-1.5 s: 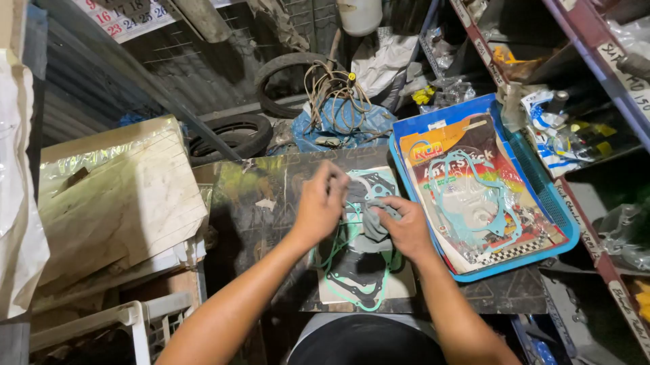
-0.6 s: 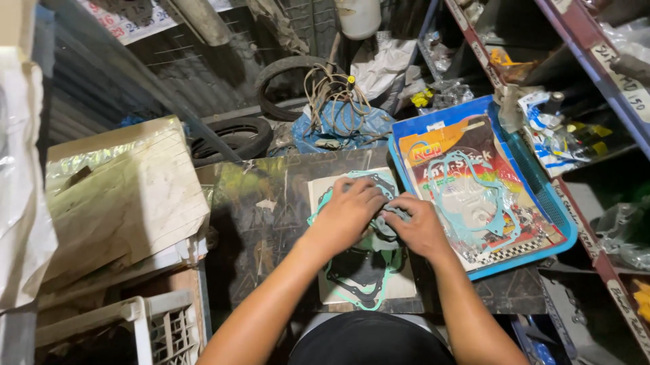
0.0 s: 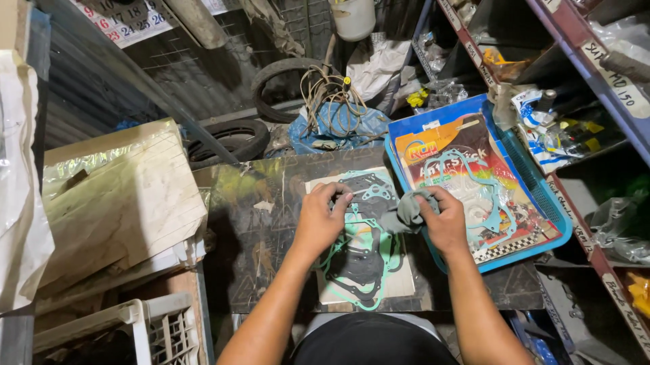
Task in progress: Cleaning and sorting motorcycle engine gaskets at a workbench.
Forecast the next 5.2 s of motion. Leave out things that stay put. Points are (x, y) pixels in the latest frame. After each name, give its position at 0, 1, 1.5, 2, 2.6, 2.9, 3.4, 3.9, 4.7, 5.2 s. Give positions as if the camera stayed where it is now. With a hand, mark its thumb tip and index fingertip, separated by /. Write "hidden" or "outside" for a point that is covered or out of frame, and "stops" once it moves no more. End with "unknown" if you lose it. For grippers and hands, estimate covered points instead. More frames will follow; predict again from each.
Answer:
gray cleaning rag: (406, 213) (383, 223) (371, 207) (371, 220) (405, 253) (446, 242) (489, 232) (403, 234) (350, 253) (344, 236)
teal double-loop gasket: (354, 231) (349, 240) (348, 237) (344, 231) (391, 186) (439, 183) (446, 182) stops
left hand: (349, 198)/(349, 198) (347, 197)/(348, 198) (331, 193)/(332, 193) (329, 200)/(319, 192) (385, 212)/(390, 204) (424, 216)/(423, 214) (462, 230)/(461, 236) (399, 237)/(393, 224) (330, 256)/(324, 251) (324, 233)/(320, 237)
right hand: (415, 199)/(414, 196) (378, 214)/(380, 209) (386, 198)/(379, 179) (380, 201)/(382, 195) (440, 220)/(423, 216) (470, 209)/(463, 206) (509, 193)/(508, 184) (409, 218)/(398, 205) (357, 234)/(359, 226) (361, 225)/(358, 218)

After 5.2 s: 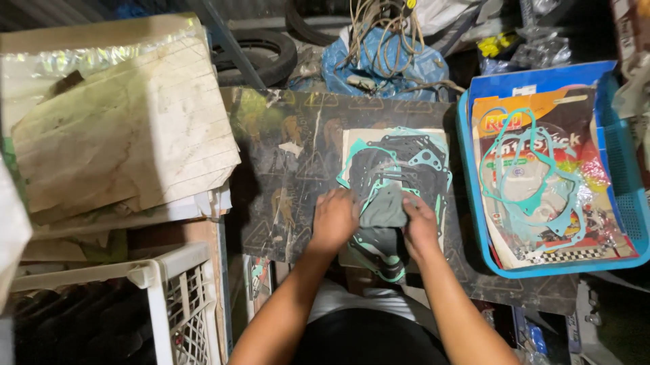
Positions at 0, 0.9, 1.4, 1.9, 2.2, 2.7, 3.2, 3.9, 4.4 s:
gray cleaning rag: (383, 209) (434, 203) (427, 202) (440, 225) (461, 216) (406, 241) (435, 181) (469, 244) (438, 226)
thin pale gray-backed gasket: (372, 182) (444, 148) (443, 163) (440, 186) (458, 181) (441, 155) (461, 174) (540, 196) hidden
left hand: (362, 203)/(355, 205) (430, 182)/(434, 171) (403, 210)/(413, 181) (422, 219)/(428, 201) (421, 224)/(425, 196) (425, 217)/(423, 192) (450, 227)/(455, 220) (578, 230)/(588, 208) (427, 214)/(431, 207)
right hand: (407, 201)/(402, 191) (462, 195)/(458, 172) (466, 195)/(450, 176) (442, 209)/(435, 207) (487, 189)/(474, 182) (430, 201)/(417, 201) (463, 200)/(464, 182) (534, 200)/(514, 195) (458, 202)/(451, 197)

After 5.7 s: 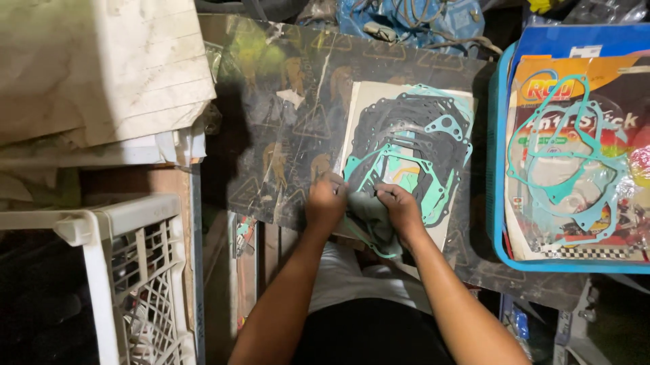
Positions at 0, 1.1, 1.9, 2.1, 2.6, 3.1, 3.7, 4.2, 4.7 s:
gray cleaning rag: (368, 211) (456, 228) (487, 220) (480, 212) (409, 209) (414, 207) (409, 208) stops
teal angular gasket: (391, 182) (580, 183) stops
left hand: (346, 187)/(340, 186) (577, 137)/(565, 131) (505, 162)/(496, 157) (425, 169)/(417, 165) (369, 192)/(357, 186) (369, 184)/(362, 180) (360, 201)/(355, 200) (360, 199)/(355, 197) (360, 194)/(353, 189)
right hand: (382, 193)/(379, 186) (490, 191)/(480, 174) (549, 205)/(519, 188) (522, 193)/(501, 181) (426, 198)/(421, 194) (423, 187)/(424, 180) (424, 192)/(424, 183) (422, 193)/(422, 184) (429, 195)/(429, 188)

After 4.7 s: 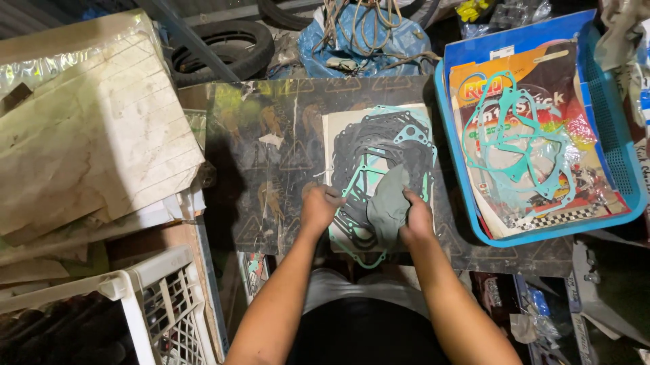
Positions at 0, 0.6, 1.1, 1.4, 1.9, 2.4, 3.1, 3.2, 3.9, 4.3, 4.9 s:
gray cleaning rag: (388, 205) (387, 203) (384, 193) (377, 183) (391, 194) (396, 206) (387, 208) (389, 208) (399, 212) (396, 211) (401, 192)
teal gasket with wide flat tab: (365, 205) (362, 203) (364, 169) (379, 160) (425, 166) (408, 181) (388, 200) (388, 202) (395, 198) (390, 194) (398, 186)
left hand: (343, 200)/(336, 196) (338, 216)/(333, 209) (343, 167)/(343, 164) (372, 167)/(374, 161) (388, 192)/(389, 189) (363, 208)/(367, 202) (385, 210)/(383, 206) (384, 216)/(387, 207) (376, 219)/(380, 208) (375, 222)/(376, 213) (370, 213)/(368, 208)
right hand: (402, 188)/(402, 182) (398, 184)/(400, 179) (401, 186)/(398, 162) (382, 175)/(394, 144) (417, 167)/(406, 160) (444, 162)/(428, 165) (414, 171)/(392, 168) (415, 167)/(393, 165) (419, 169)/(408, 184) (427, 162)/(406, 163) (425, 161)/(402, 157)

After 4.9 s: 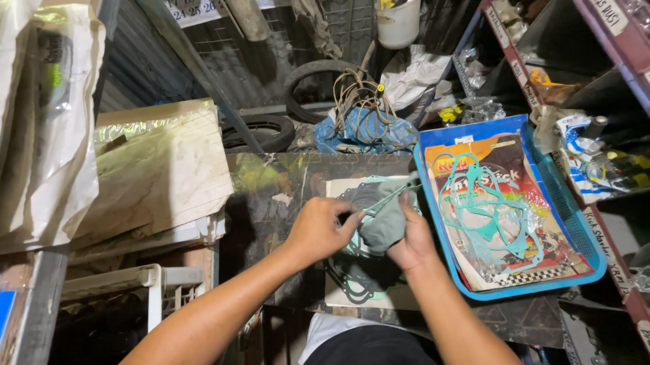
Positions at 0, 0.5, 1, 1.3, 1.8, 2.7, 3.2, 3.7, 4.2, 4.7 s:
gray cleaning rag: (386, 218) (366, 217) (363, 218) (368, 220) (366, 216) (368, 224) (374, 230) (366, 220) (366, 231) (358, 233)
teal gasket with wide flat tab: (380, 206) (373, 200) (368, 207) (365, 214) (383, 201) (386, 200) (366, 220) (375, 198) (378, 200) (381, 203)
right hand: (402, 194)/(386, 192) (372, 209)/(367, 205) (372, 203)/(365, 205) (382, 196)/(367, 201) (374, 205)/(366, 206) (376, 212)/(371, 205) (397, 195)/(382, 200) (370, 232)/(375, 200) (381, 224)/(375, 208) (357, 227)/(363, 210)

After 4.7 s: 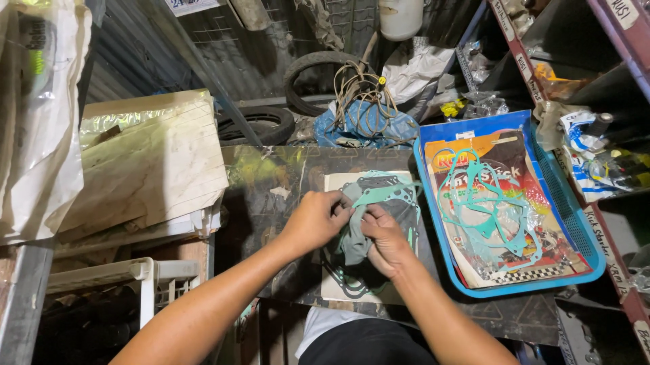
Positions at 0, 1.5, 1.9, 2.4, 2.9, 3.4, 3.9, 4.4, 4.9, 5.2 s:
gray cleaning rag: (354, 229) (384, 202) (377, 210) (376, 201) (381, 200) (369, 214) (365, 220) (363, 223) (368, 228) (344, 239)
teal gasket with wide flat tab: (378, 199) (363, 196) (357, 225) (356, 233) (367, 178) (377, 154) (350, 180) (350, 178) (351, 213) (346, 203)
left hand: (347, 215)/(348, 213) (343, 196)/(350, 184) (351, 202)/(361, 183) (343, 196)/(354, 184) (332, 190)/(343, 189) (348, 198)/(354, 177) (343, 212)/(357, 203) (350, 204)/(346, 197) (340, 204)/(337, 193) (329, 195)/(325, 187)
right hand: (353, 223)/(360, 205) (415, 181)/(404, 193) (366, 195)/(373, 187) (370, 199)/(373, 196) (416, 186)/(424, 171) (382, 200)/(398, 191) (362, 208)/(369, 204) (378, 206)/(377, 199) (381, 209)/(381, 194) (364, 218)/(369, 207)

